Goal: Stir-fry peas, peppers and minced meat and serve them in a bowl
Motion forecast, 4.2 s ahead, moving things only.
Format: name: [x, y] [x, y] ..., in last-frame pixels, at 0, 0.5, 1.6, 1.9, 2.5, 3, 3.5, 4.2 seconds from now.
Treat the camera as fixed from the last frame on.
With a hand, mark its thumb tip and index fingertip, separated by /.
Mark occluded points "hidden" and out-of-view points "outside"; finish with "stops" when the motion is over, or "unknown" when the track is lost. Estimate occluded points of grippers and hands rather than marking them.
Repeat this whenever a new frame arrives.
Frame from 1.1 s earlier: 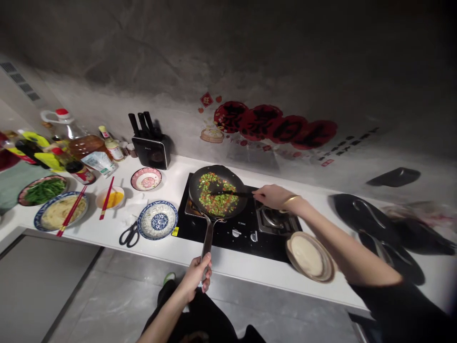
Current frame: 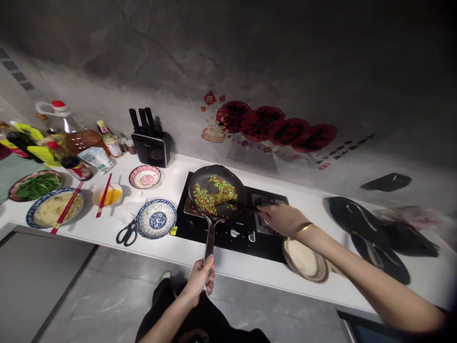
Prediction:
black spatula: [243, 207] [255, 197] [237, 192] [231, 196] [233, 196] [242, 187] [249, 201] [258, 195]
right hand: [264, 211]/[259, 209] [279, 195]/[275, 196] [250, 202]/[247, 200] [246, 206]/[242, 203] [248, 200]/[242, 197] [251, 193]/[250, 190] [267, 204]/[267, 207] [278, 197]/[273, 198]

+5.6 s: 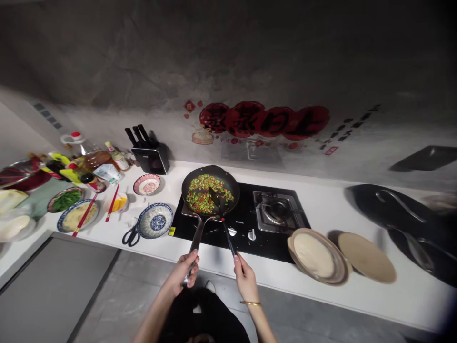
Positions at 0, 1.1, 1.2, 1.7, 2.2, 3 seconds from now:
black spatula: [224, 224] [216, 191] [224, 196] [214, 186] [232, 207] [210, 185]
right hand: [237, 257]/[232, 252] [225, 203]/[225, 199] [236, 202]/[234, 199] [223, 195]/[222, 191] [248, 208]/[244, 206] [221, 193]/[221, 189]

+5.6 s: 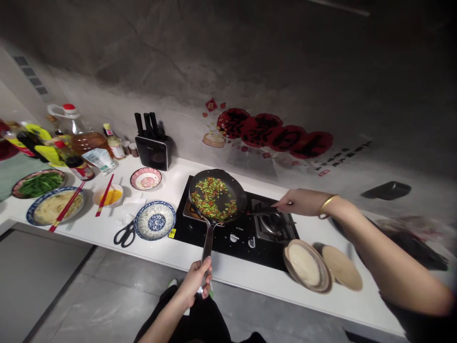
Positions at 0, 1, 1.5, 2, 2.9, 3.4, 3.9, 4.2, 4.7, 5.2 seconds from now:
black spatula: [256, 210] [243, 210] [252, 205] [222, 192] [233, 191] [232, 205] [248, 197] [249, 207] [220, 196] [244, 203]
right hand: [274, 208]/[270, 210] [260, 213]/[254, 210] [276, 207]/[269, 208] [234, 198]/[229, 195] [243, 198]/[241, 195] [251, 209]/[245, 203] [266, 198]/[263, 199] [269, 206]/[264, 204] [233, 203]/[229, 199] [267, 205]/[262, 204]

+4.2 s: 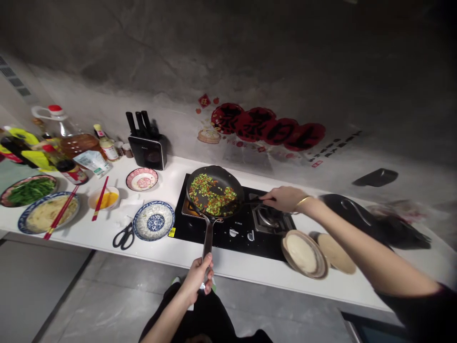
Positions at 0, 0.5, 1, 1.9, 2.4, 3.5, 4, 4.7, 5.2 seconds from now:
black spatula: [246, 202] [218, 193] [242, 198] [238, 186] [243, 194] [235, 188] [234, 194] [232, 203] [247, 199]
right hand: [266, 200]/[261, 198] [230, 199]/[227, 196] [264, 199]/[259, 198] [248, 192]/[246, 191] [260, 194]/[260, 197] [251, 193]/[247, 192] unknown

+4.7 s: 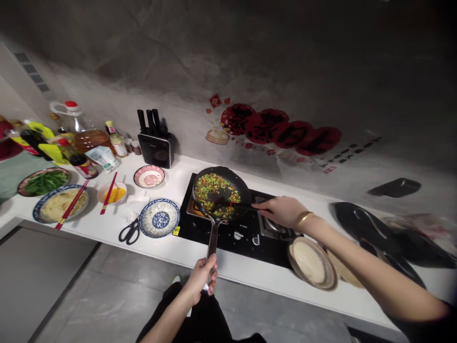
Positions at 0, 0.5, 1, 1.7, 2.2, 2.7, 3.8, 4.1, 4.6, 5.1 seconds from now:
black spatula: [239, 205] [256, 202] [227, 193] [244, 189] [245, 195] [252, 219] [252, 223] [254, 221] [251, 198] [255, 212]
right hand: [256, 208]/[250, 204] [276, 205]/[269, 206] [239, 200]/[235, 196] [259, 198]/[254, 195] [258, 205]/[255, 200] [270, 244]/[264, 246] [271, 256]/[261, 252] [278, 253]/[269, 244] [263, 207]/[257, 200] [274, 209]/[266, 206]

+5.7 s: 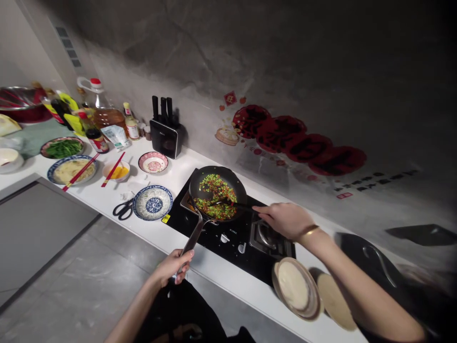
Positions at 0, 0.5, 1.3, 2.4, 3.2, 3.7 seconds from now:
black spatula: [240, 205] [239, 186] [223, 201] [245, 216] [241, 212] [222, 197]
right hand: [259, 214]/[251, 209] [250, 196]/[247, 191] [239, 210]/[232, 205] [267, 218]/[260, 215] [263, 217]/[256, 213] [238, 205]/[232, 201]

